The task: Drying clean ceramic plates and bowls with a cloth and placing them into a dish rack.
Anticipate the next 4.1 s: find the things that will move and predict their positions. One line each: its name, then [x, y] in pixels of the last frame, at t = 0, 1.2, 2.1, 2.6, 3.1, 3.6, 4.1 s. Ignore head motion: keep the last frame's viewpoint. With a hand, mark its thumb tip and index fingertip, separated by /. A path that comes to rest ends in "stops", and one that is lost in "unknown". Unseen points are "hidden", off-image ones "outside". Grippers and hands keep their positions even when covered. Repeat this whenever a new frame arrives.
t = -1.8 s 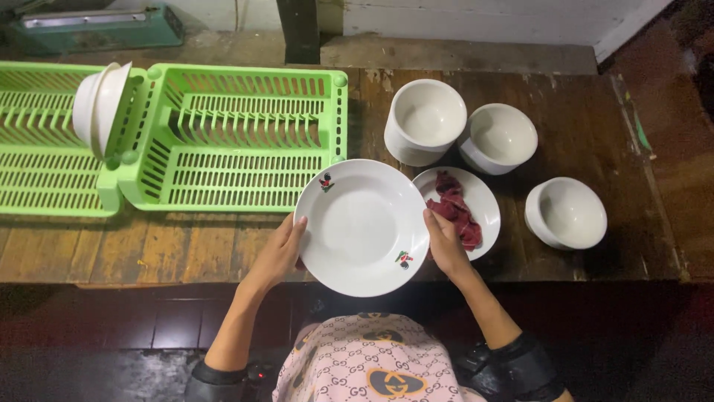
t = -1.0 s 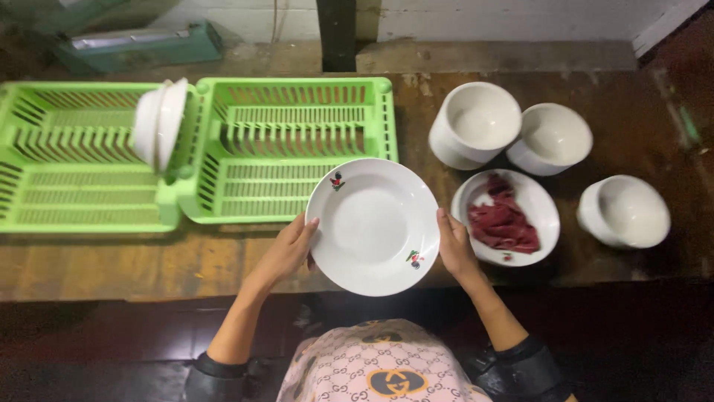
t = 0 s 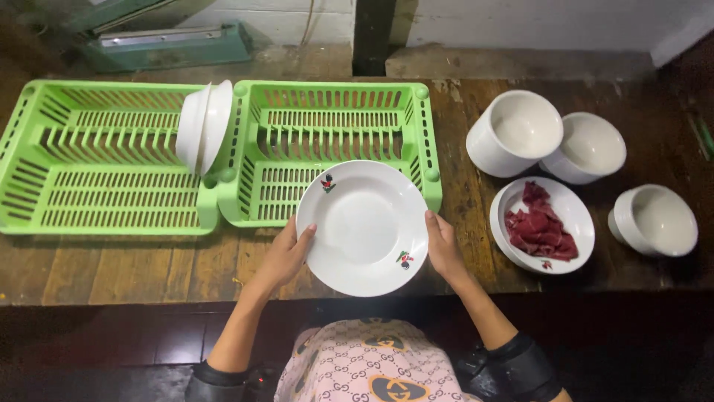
white plate with rooster motif: [363, 228] [255, 240] [223, 242] [185, 236] [134, 210] [157, 126] [177, 123]
left hand: [312, 227]/[312, 214] [183, 240]/[194, 224] [135, 244]/[152, 228] [103, 236]/[125, 224] [39, 191]/[107, 196] [7, 127]/[83, 133] [76, 127]/[124, 136]
right hand: [429, 213]/[411, 213] [300, 226]/[294, 225] [279, 225]/[272, 228] [204, 266]/[182, 252] [117, 233]/[128, 225] [131, 135]/[146, 137] [161, 127]/[181, 108]

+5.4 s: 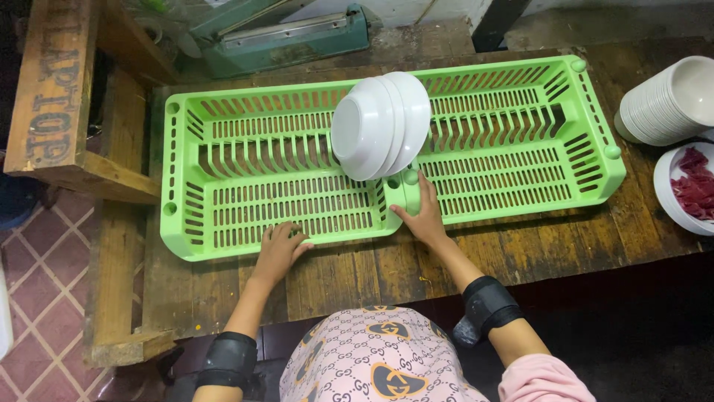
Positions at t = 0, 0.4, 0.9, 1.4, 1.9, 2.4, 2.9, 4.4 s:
left hand: [311, 248]/[304, 238] [303, 240]/[296, 230] [270, 219]/[281, 205] [340, 225]/[350, 212] [392, 247]/[394, 230] [384, 241]/[387, 225] [473, 233]/[469, 216] [616, 227]/[602, 211]
right hand: [391, 207]/[420, 169] [389, 206]/[418, 169] [427, 218]/[422, 198] [517, 215]/[493, 198] [566, 216]/[533, 202] [542, 229]/[514, 215] [628, 209]/[590, 200] outside/[680, 199]

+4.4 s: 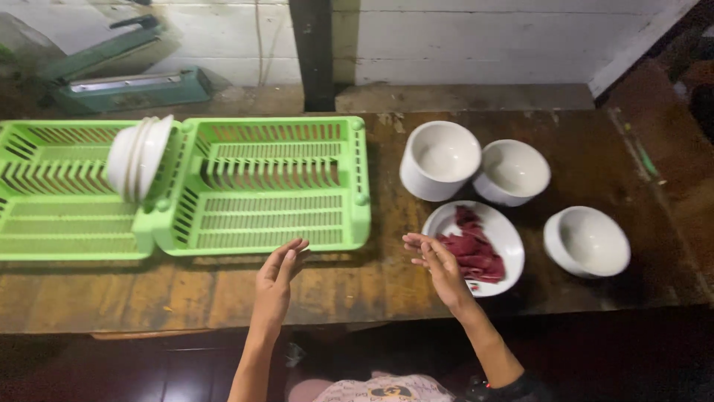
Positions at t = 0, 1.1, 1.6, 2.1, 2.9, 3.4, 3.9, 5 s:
white plate with rooster motif: [475, 248] [475, 248] [463, 251] [497, 255] [503, 255] [504, 256] [490, 256] [504, 267]
dark red cloth: [471, 248] [471, 248] [471, 248] [453, 255] [453, 260] [484, 235] [506, 294] [455, 271]
left hand: [291, 253]/[300, 240] [406, 247]/[406, 250] [420, 246]/[420, 241] [432, 243]/[444, 239] [428, 238]/[447, 236] [437, 243]/[445, 242] [422, 244]/[427, 241] [432, 244]/[448, 245]
right hand: [426, 245]/[409, 237] [513, 233]/[501, 237] [495, 247]/[495, 243] [462, 267]/[467, 225] [463, 283]/[460, 236] [490, 251]/[500, 216] [515, 305]/[499, 286] [467, 286]/[467, 258]

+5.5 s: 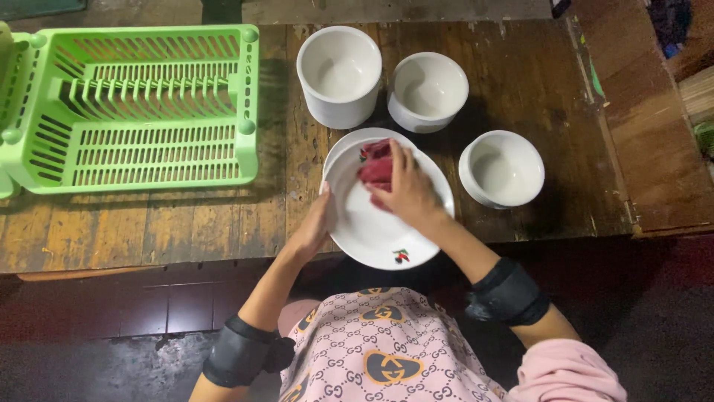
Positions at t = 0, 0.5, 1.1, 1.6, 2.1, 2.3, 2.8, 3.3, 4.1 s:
white plate with rooster motif: [388, 203] [366, 196] [358, 197] [377, 201] [371, 197] [368, 198] [355, 185] [370, 193] [354, 184]
dark red cloth: [377, 171] [398, 206] [385, 234] [354, 225] [353, 165] [335, 203] [358, 233] [438, 145] [361, 134]
left hand: [325, 185]/[346, 183] [306, 180]/[326, 178] [296, 182]/[318, 181] [312, 186]/[341, 197] [310, 184]/[329, 184] [302, 178]/[333, 174] [294, 167]/[323, 167] [305, 168]/[320, 177] [310, 171]/[331, 196]
right hand: [367, 194]/[387, 146] [394, 233]/[390, 209] [377, 248]/[371, 235] [347, 228]/[348, 206] [350, 194]/[362, 149] [334, 228]/[334, 186] [368, 261]/[343, 219] [424, 164]/[419, 140] [354, 141]/[355, 121]

